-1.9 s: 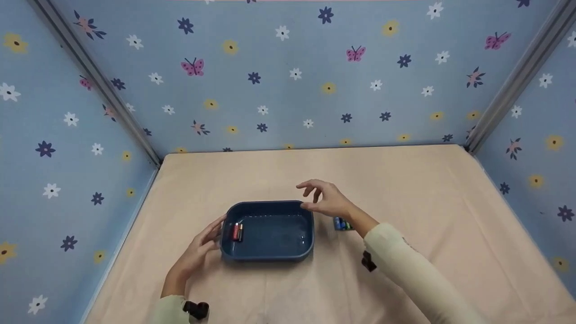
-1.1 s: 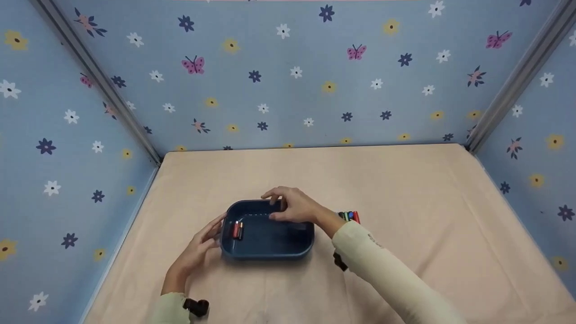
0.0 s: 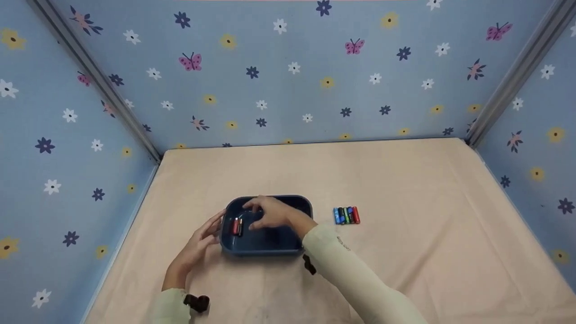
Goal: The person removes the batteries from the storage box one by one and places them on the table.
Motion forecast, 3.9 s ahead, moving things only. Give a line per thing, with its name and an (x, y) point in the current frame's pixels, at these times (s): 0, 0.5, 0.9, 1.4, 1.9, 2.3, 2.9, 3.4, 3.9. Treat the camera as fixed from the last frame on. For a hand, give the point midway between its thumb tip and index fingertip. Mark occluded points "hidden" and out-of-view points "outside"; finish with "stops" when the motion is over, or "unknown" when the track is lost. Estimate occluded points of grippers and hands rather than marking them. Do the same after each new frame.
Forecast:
right hand: (240, 214) (236, 220) (236, 221) (232, 222) (236, 222) (234, 222) (238, 224) stops

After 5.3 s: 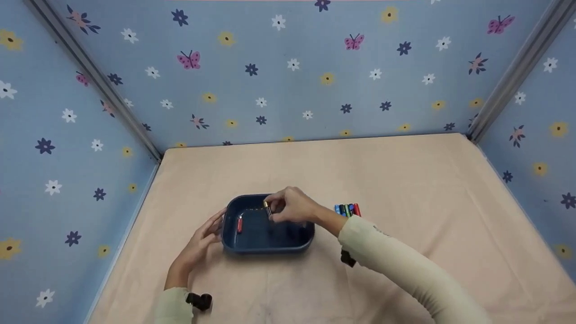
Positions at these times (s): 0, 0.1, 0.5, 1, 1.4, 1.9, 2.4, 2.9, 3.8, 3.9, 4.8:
black and gold battery: (268, 210) (271, 208) (286, 204) (310, 202) (333, 202) (360, 205) (363, 210) stops
right hand: (262, 207) (264, 206) (279, 201) (304, 198) (327, 198) (354, 203) (358, 207) (357, 207) (354, 201) (353, 194) (329, 179)

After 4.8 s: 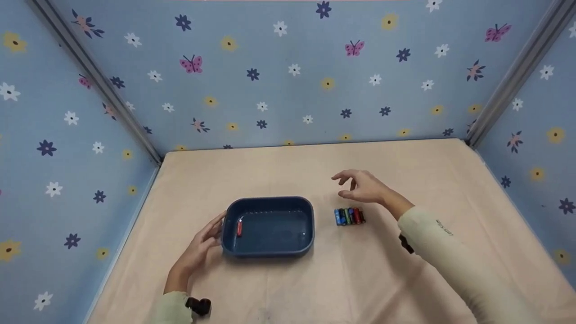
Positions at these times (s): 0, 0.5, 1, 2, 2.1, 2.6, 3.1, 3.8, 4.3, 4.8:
red battery: (239, 229) (239, 229) (239, 229) (239, 229) (239, 229) (239, 229) (239, 230) (242, 230) (246, 226) (254, 228)
right hand: (329, 183) (310, 184) (287, 188) (246, 206) (244, 209) (237, 222) (235, 225) (242, 226) (248, 229) (256, 231)

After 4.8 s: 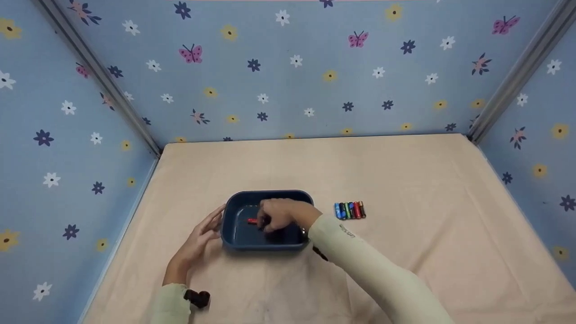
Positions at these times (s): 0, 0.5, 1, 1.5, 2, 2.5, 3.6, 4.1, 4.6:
red battery: (254, 221) (256, 222) (266, 227) (267, 226) (268, 224) (276, 219) (340, 189) (364, 190) (365, 204)
right hand: (256, 224) (250, 221) (259, 226) (261, 227) (261, 224) (268, 218) (329, 188) (353, 189) (357, 200)

